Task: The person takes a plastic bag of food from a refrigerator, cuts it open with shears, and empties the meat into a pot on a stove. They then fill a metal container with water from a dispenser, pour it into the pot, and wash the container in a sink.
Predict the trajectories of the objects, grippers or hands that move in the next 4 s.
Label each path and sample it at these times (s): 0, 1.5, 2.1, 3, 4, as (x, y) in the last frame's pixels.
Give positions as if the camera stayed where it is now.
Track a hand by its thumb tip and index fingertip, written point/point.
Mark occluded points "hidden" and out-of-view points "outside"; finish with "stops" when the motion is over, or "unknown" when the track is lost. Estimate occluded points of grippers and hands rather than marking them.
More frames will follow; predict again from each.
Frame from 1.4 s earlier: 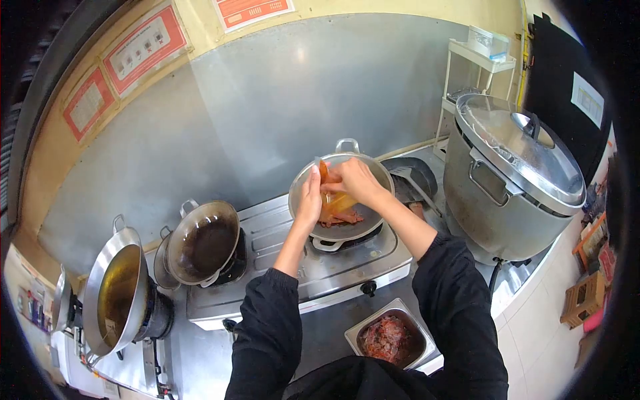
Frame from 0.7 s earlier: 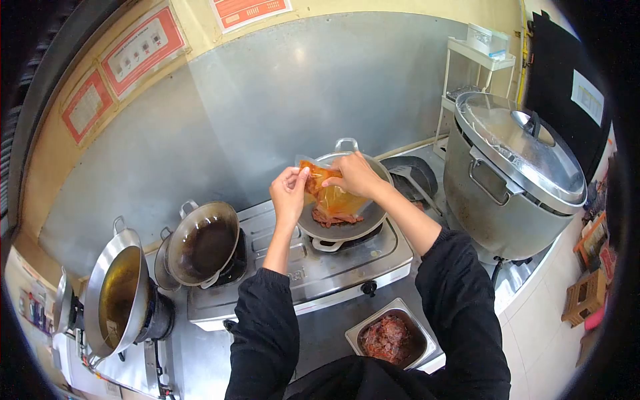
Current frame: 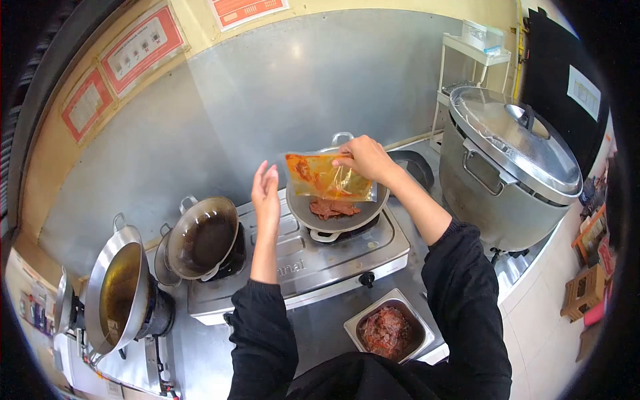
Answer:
clear plastic bag with orange sauce: (329, 177) (387, 325) (493, 377) (584, 312) (606, 200)
left hand: (273, 171)/(267, 162) (319, 375)/(320, 352) (498, 389)/(499, 388) (583, 309)/(582, 309) (604, 193)/(604, 194)
right hand: (338, 161)/(345, 157) (385, 331)/(369, 329) (488, 383)/(488, 371) (585, 317)/(584, 318) (609, 207)/(609, 207)

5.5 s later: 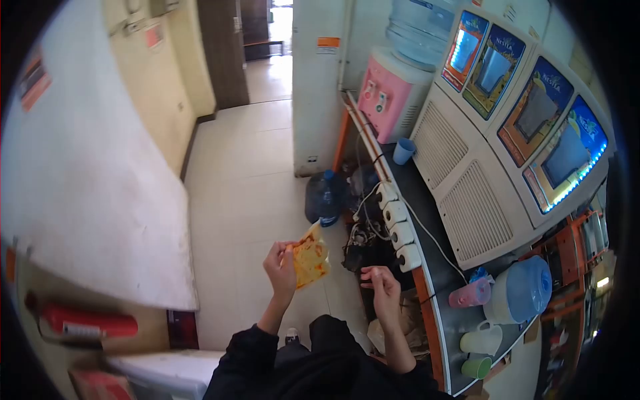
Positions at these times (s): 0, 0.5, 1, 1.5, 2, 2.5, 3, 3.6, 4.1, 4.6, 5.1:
clear plastic bag with orange sauce: (309, 257) (354, 132) (364, 107) (369, 103) (367, 104) (366, 106) (354, 101) (327, 100) (300, 88) (259, 74) (251, 74)
left hand: (289, 246)/(292, 252) (343, 120)/(344, 125) (358, 98)/(357, 102) (364, 97)/(363, 99) (362, 99)/(360, 102) (361, 99)/(361, 102) (349, 94)/(346, 95) (317, 86)/(323, 90) unknown
right hand: (378, 270)/(365, 277) (366, 131)/(371, 130) (378, 110)/(378, 107) (383, 106)/(384, 104) (382, 105)/(384, 103) (381, 107)/(382, 103) (375, 102)/(377, 103) (349, 101)/(343, 104) (309, 81)/(316, 84) (264, 67)/(273, 66) (264, 70)/(264, 64)

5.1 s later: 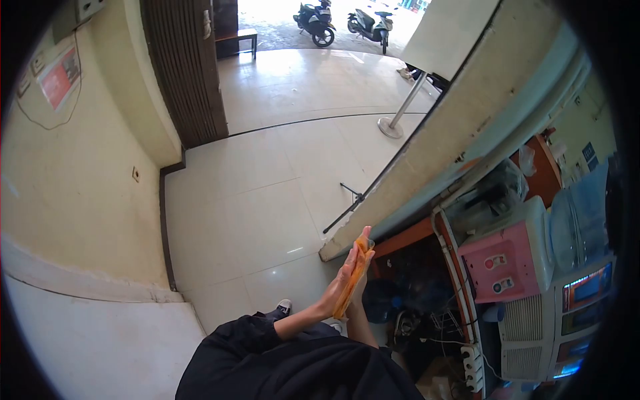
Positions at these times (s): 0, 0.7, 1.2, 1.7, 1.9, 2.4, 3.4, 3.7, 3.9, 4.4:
clear plastic bag with orange sauce: (353, 277) (316, 269) (321, 264) (328, 253) (338, 250) (443, 282) (476, 362) (477, 361) (488, 358) (506, 366)
left hand: (346, 266)/(356, 247) (298, 257)/(313, 236) (299, 236)/(321, 232) (293, 221)/(314, 214) (299, 221)/(320, 216) (399, 263)/(405, 266) (455, 351)/(454, 347) (457, 347)/(455, 345) (475, 336)/(463, 337) (484, 368)/(488, 358)
right hand: (375, 254)/(369, 231) (331, 240)/(320, 219) (341, 231)/(326, 210) (373, 291)/(347, 256) (357, 291)/(354, 265) (472, 295)/(462, 285) (494, 368)/(487, 364) (493, 366)/(487, 361) (507, 367)/(501, 360) (520, 375)/(517, 371)

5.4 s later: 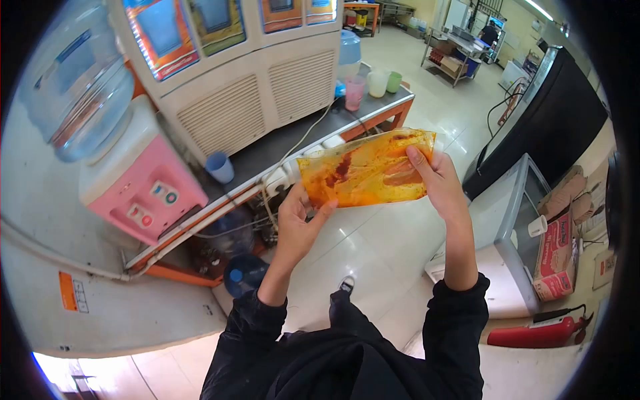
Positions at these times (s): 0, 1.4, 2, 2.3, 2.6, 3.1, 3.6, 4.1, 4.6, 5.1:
clear plastic bag with orange sauce: (365, 170) (476, 74) (486, 68) (485, 62) (490, 62) (503, 67) (500, 62) (506, 65) (515, 66) (529, 75)
left hand: (334, 197)/(328, 183) (458, 62)/(463, 65) (477, 57)/(480, 59) (478, 50)/(481, 54) (483, 53)/(486, 57) (497, 62)/(498, 63) (496, 58)/(496, 59) (503, 61)/(504, 62) (509, 62)/(510, 65) (525, 73)/(527, 76)
right hand: (410, 150)/(397, 159) (478, 80)/(478, 81) (486, 70)/(487, 70) (481, 64)/(481, 64) (491, 67)/(492, 68) (506, 71)/(507, 71) (504, 65)/(504, 65) (507, 67)/(509, 68) (516, 67)/(517, 68) (530, 75)/(531, 77)

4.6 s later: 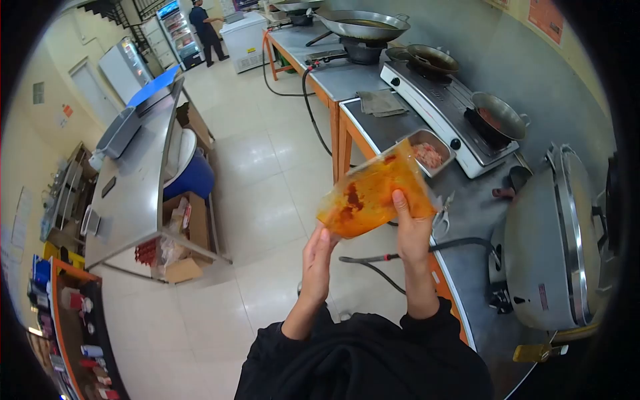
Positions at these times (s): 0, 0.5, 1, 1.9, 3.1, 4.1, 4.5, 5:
clear plastic bag with orange sauce: (376, 192) (437, 96) (503, 98) (514, 116) (493, 101) (497, 112) stops
left hand: (324, 230)/(335, 210) (400, 92)/(417, 102) (488, 109)/(493, 113) (490, 102)/(491, 88) (493, 86)/(496, 85) (380, 72)/(382, 74) (371, 75)/(374, 75) (368, 108)/(374, 96)
right hand: (394, 194)/(399, 181) (452, 98)/(455, 100) (512, 100)/(514, 105) (518, 114)/(521, 122) (498, 105)/(502, 106) (499, 112)/(504, 112) stops

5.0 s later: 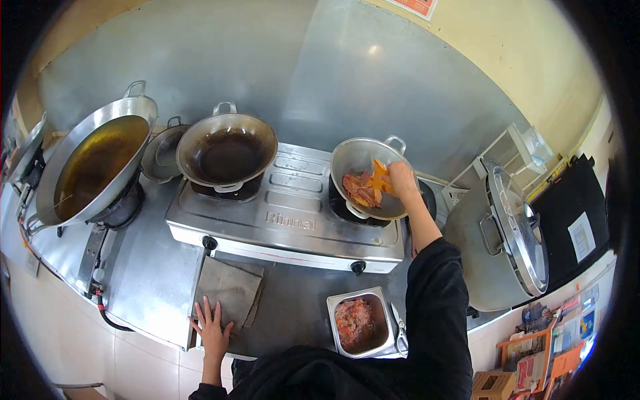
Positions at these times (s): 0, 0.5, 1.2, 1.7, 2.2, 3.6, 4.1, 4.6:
clear plastic bag with orange sauce: (381, 178) (409, 174) outside hidden hidden hidden hidden hidden
left hand: (233, 328)/(218, 304) (236, 339)/(222, 310) (235, 325)/(241, 300) outside outside outside outside (476, 384)/(472, 385)
right hand: (387, 176)/(391, 174) (411, 171)/(416, 169) outside unknown

